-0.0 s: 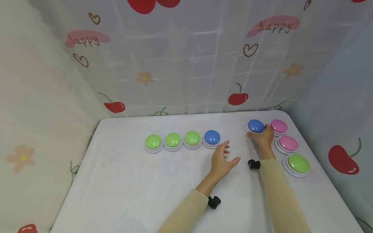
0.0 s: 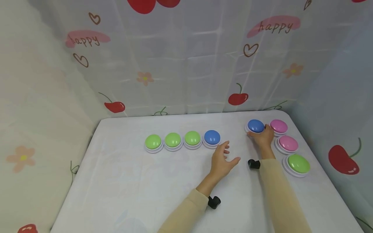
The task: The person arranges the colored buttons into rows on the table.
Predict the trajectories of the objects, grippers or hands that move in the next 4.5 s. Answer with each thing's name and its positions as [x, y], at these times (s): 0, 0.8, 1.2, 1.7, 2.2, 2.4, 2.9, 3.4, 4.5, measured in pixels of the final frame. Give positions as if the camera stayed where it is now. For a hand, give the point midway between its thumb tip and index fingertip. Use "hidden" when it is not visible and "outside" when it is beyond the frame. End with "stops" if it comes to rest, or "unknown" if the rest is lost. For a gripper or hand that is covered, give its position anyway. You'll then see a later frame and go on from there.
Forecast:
blue button with white base: [255, 127] [254, 133] [247, 143] [235, 155] [218, 164] [209, 168] [182, 167] [160, 161] [151, 161]
left hand: [236, 149] [233, 149] [231, 147] [229, 154] [215, 165] [207, 169] [180, 169] [158, 163] [149, 164]
right hand: [260, 129] [257, 135] [251, 144] [237, 156] [220, 165] [212, 169] [186, 168] [166, 163] [157, 163]

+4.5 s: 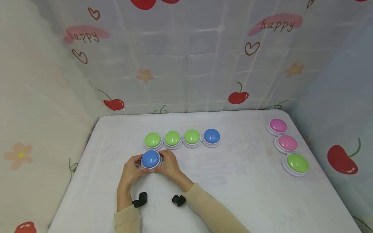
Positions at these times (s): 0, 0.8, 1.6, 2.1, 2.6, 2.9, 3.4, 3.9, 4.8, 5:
green button with white base: [297, 164] [297, 164] [297, 164] [297, 164] [297, 164] [297, 164] [297, 164] [297, 164] [287, 165] [278, 164]
left hand: [148, 162] [148, 162] [148, 162] [146, 163] [180, 162] [208, 166] [229, 170] [238, 172] [240, 168] [242, 166]
right hand: [156, 162] [157, 161] [157, 161] [159, 161] [183, 165] [220, 159] [301, 158] [300, 165] [291, 166] [282, 165]

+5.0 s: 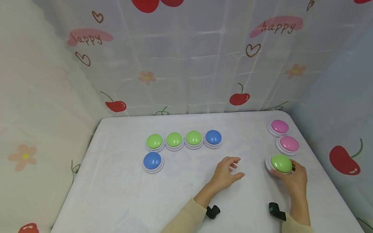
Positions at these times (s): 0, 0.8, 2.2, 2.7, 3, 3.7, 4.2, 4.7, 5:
green button with white base: [280, 164] [240, 161] [181, 159] [177, 159] stops
left hand: [243, 167] [232, 161] [177, 164] [173, 166] stops
right hand: [284, 166] [242, 162] [183, 160] [178, 160] stops

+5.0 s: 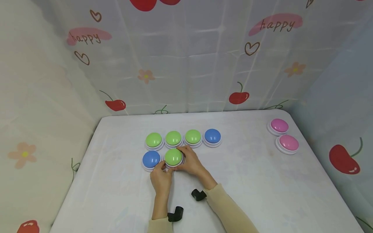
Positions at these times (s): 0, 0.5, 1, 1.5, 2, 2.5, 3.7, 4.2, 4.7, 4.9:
light pink button with white base: [288, 144] [288, 144] [288, 144] [288, 144] [288, 143] [287, 144] [232, 154] [215, 156] [200, 156] [198, 156]
left hand: [171, 165] [171, 165] [202, 161] [231, 167] [234, 173] [232, 170] [226, 158] [212, 159] [198, 161] [196, 162]
right hand: [177, 158] [181, 158] [219, 153] [291, 141] [292, 146] [291, 146] [235, 155] [218, 157] [204, 156] [200, 157]

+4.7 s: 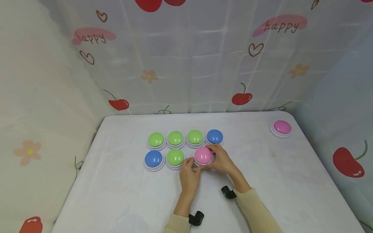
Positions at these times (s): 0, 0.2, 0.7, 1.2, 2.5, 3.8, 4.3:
left hand: [200, 162] [198, 163] [196, 163] [194, 164] [211, 159] [227, 167] [226, 167]
right hand: [206, 157] [203, 157] [201, 157] [199, 157] [228, 147] [285, 130] [284, 132]

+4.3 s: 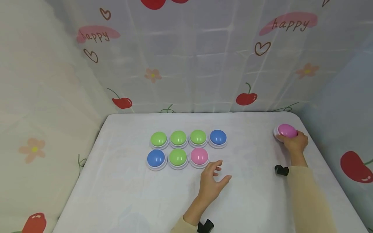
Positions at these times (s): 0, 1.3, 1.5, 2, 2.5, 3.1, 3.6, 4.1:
magenta button with white base: [286, 132] [242, 156] [238, 157] [229, 157] [225, 156] [222, 157] stops
left hand: [229, 168] [236, 159] [234, 160] [225, 161] [221, 162] stops
right hand: [290, 134] [244, 157] [240, 158] [232, 158] [227, 157] stops

